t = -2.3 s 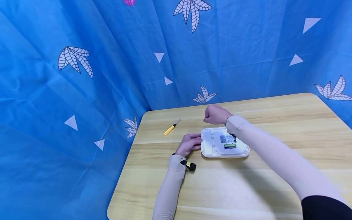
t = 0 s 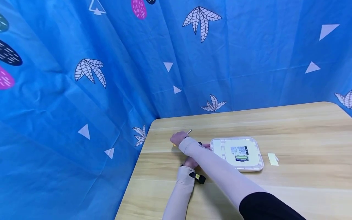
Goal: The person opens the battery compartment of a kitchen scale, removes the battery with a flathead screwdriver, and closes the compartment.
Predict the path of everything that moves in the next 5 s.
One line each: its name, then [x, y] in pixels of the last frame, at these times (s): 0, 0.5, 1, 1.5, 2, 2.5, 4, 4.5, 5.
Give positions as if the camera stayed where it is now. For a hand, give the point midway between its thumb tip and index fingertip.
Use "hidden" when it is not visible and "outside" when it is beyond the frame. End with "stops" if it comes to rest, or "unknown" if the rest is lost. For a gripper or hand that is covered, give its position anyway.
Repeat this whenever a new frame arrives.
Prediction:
yellow-handled screwdriver: [180, 139] [183, 139] [184, 133] [185, 125] [207, 123] [228, 128] [259, 139] [264, 142] [263, 143]
right hand: [176, 144] [177, 145] [176, 136] [185, 128] [204, 124] [227, 124] [262, 135] [266, 139] [265, 141]

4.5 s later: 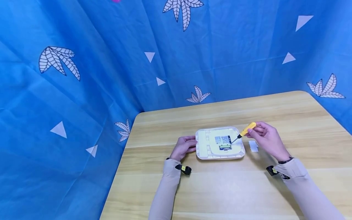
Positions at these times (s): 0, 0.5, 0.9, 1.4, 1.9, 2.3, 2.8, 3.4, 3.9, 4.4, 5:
yellow-handled screwdriver: [244, 133] [243, 134] [242, 135] [245, 134] [246, 135] [247, 134] [248, 134] [247, 134] [246, 134] [243, 136] [238, 139]
right hand: [247, 129] [245, 131] [244, 134] [248, 133] [251, 132] [252, 132] [252, 132] [252, 131] [251, 132] [247, 134] [240, 140]

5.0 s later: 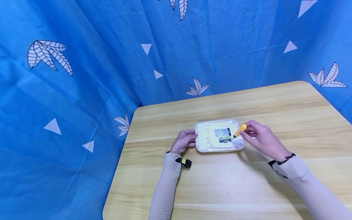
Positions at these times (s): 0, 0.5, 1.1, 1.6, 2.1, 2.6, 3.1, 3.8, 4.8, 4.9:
yellow-handled screwdriver: [239, 133] [237, 133] [244, 132] [248, 131] [248, 132] [249, 132] [249, 132] [257, 124] [270, 115] [269, 114]
right hand: [240, 133] [238, 134] [247, 131] [253, 130] [254, 130] [254, 130] [254, 130] [263, 122] [272, 113] [271, 113]

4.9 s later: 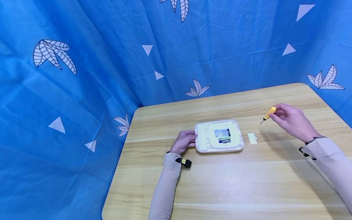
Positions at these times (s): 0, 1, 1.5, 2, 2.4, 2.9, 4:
yellow-handled screwdriver: [268, 116] [262, 125] [264, 130] [264, 131] [264, 131] [264, 131] [263, 128]
right hand: [270, 114] [263, 126] [263, 133] [262, 136] [262, 136] [263, 135] [246, 127]

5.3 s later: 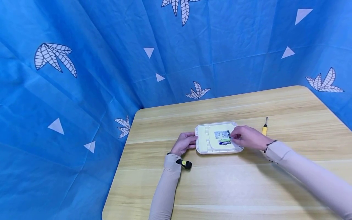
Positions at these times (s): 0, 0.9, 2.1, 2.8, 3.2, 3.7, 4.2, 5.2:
green battery: [225, 140] [225, 140] [230, 139] [241, 127] [249, 119] [252, 118] [253, 120] [253, 122]
right hand: [230, 140] [228, 141] [234, 137] [244, 127] [252, 120] [256, 118] [257, 121] [258, 126]

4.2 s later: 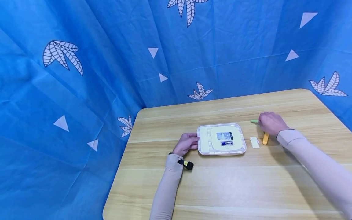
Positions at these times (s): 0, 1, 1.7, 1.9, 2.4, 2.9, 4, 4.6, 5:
blue and silver battery: [227, 142] [227, 142] [227, 142] [227, 142] [227, 142] [227, 142] [225, 143] [225, 142] [228, 135]
right hand: [260, 123] [261, 128] [252, 124] [247, 126] [235, 134] [229, 141] [226, 144] [228, 143] [230, 138]

